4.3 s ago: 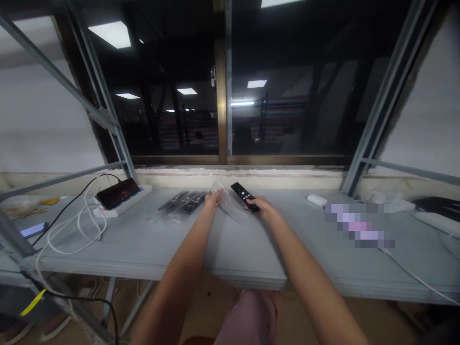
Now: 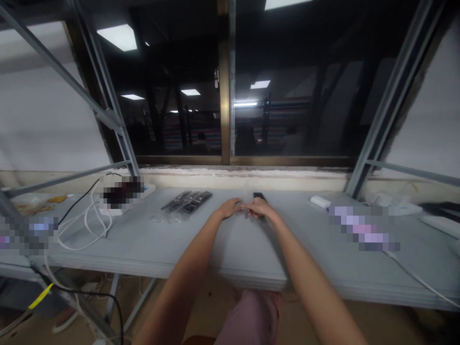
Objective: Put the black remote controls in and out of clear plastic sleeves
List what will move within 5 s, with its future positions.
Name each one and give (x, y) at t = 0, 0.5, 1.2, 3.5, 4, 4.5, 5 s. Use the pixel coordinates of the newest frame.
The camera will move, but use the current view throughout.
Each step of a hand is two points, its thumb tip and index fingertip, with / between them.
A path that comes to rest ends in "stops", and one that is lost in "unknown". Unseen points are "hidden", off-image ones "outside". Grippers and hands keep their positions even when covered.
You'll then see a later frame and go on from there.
black remote control: (197, 202) (197, 202) (197, 202) (221, 197) (224, 197) (231, 193) (238, 195)
clear plastic sleeve: (193, 205) (193, 205) (193, 205) (222, 201) (223, 200) (227, 194) (218, 197)
left hand: (244, 207)/(243, 204) (241, 205)/(242, 197) (250, 203)/(251, 199) (215, 189)/(219, 188) (217, 192)/(220, 190) (222, 188)/(228, 190) (211, 193)/(215, 189)

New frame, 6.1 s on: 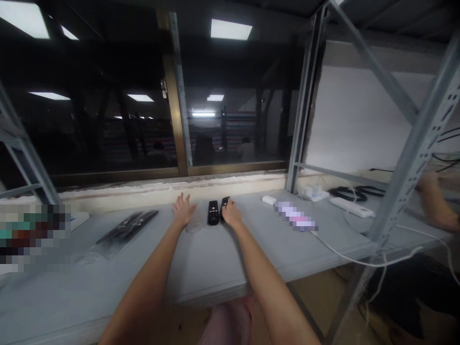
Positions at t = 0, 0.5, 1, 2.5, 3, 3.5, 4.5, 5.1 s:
black remote control: (225, 208) (221, 209) (216, 210) stops
black remote control: (137, 226) (137, 226) (137, 226) (153, 232) (174, 212) (179, 211) (187, 209) (187, 206)
clear plastic sleeve: (131, 231) (131, 231) (131, 231) (152, 237) (177, 216) (181, 218) (185, 212) (185, 209)
left hand: (196, 203)/(190, 196) (202, 217)/(202, 211) (200, 214)/(200, 210) (158, 219)/(148, 220) unknown
right hand: (225, 206)/(229, 199) (220, 209)/(224, 206) (206, 216)/(208, 208) (209, 211)/(207, 211) (193, 216)/(188, 211) (192, 217)/(192, 215) (197, 214)/(190, 211) (199, 213)/(191, 210)

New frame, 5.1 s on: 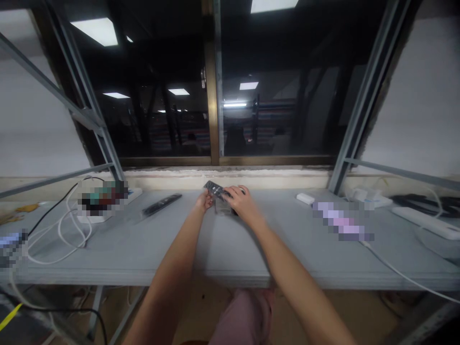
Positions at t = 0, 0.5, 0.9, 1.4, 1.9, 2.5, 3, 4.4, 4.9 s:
black remote control: (219, 192) (222, 193) (244, 176) (265, 190) (260, 197) (260, 198) (258, 199) (260, 203) (260, 203)
clear plastic sleeve: (217, 194) (215, 193) (205, 184) (210, 197) (225, 199) hidden hidden (224, 208) (224, 208)
left hand: (208, 190)/(211, 193) (205, 192)/(208, 191) (189, 193)/(192, 190) (195, 190)/(195, 189) (219, 184)/(219, 186) unknown
right hand: (229, 200)/(222, 196) (230, 197)/(224, 193) (262, 180)/(260, 171) (261, 186)/(261, 187) (260, 198)/(260, 198) (258, 200)/(259, 198) (257, 201)/(258, 199) (255, 198)/(258, 197) (253, 200)/(253, 199)

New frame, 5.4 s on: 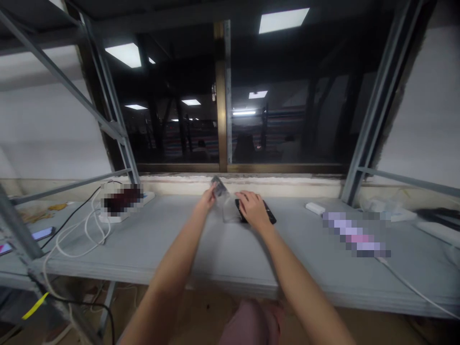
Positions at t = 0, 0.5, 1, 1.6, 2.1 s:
black remote control: (222, 190) (225, 197) (226, 196) (230, 196) (227, 201)
left hand: (218, 183)/(219, 187) (218, 191)/(219, 192) (220, 192)/(221, 193) (223, 191)/(226, 196) (215, 197)/(217, 196)
right hand: (241, 202)/(235, 195) (233, 206)/(231, 205) (237, 204)/(231, 199) (238, 205)/(234, 201) (236, 207)/(232, 203)

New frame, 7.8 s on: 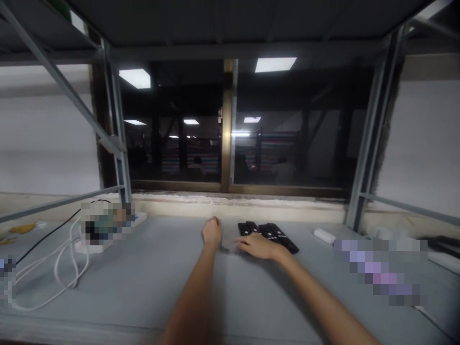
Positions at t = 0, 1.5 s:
clear plastic sleeve: (226, 237) (233, 216)
left hand: (217, 221)/(219, 223) (225, 205)/(244, 212)
right hand: (237, 245)/(236, 247) (245, 234)/(237, 225)

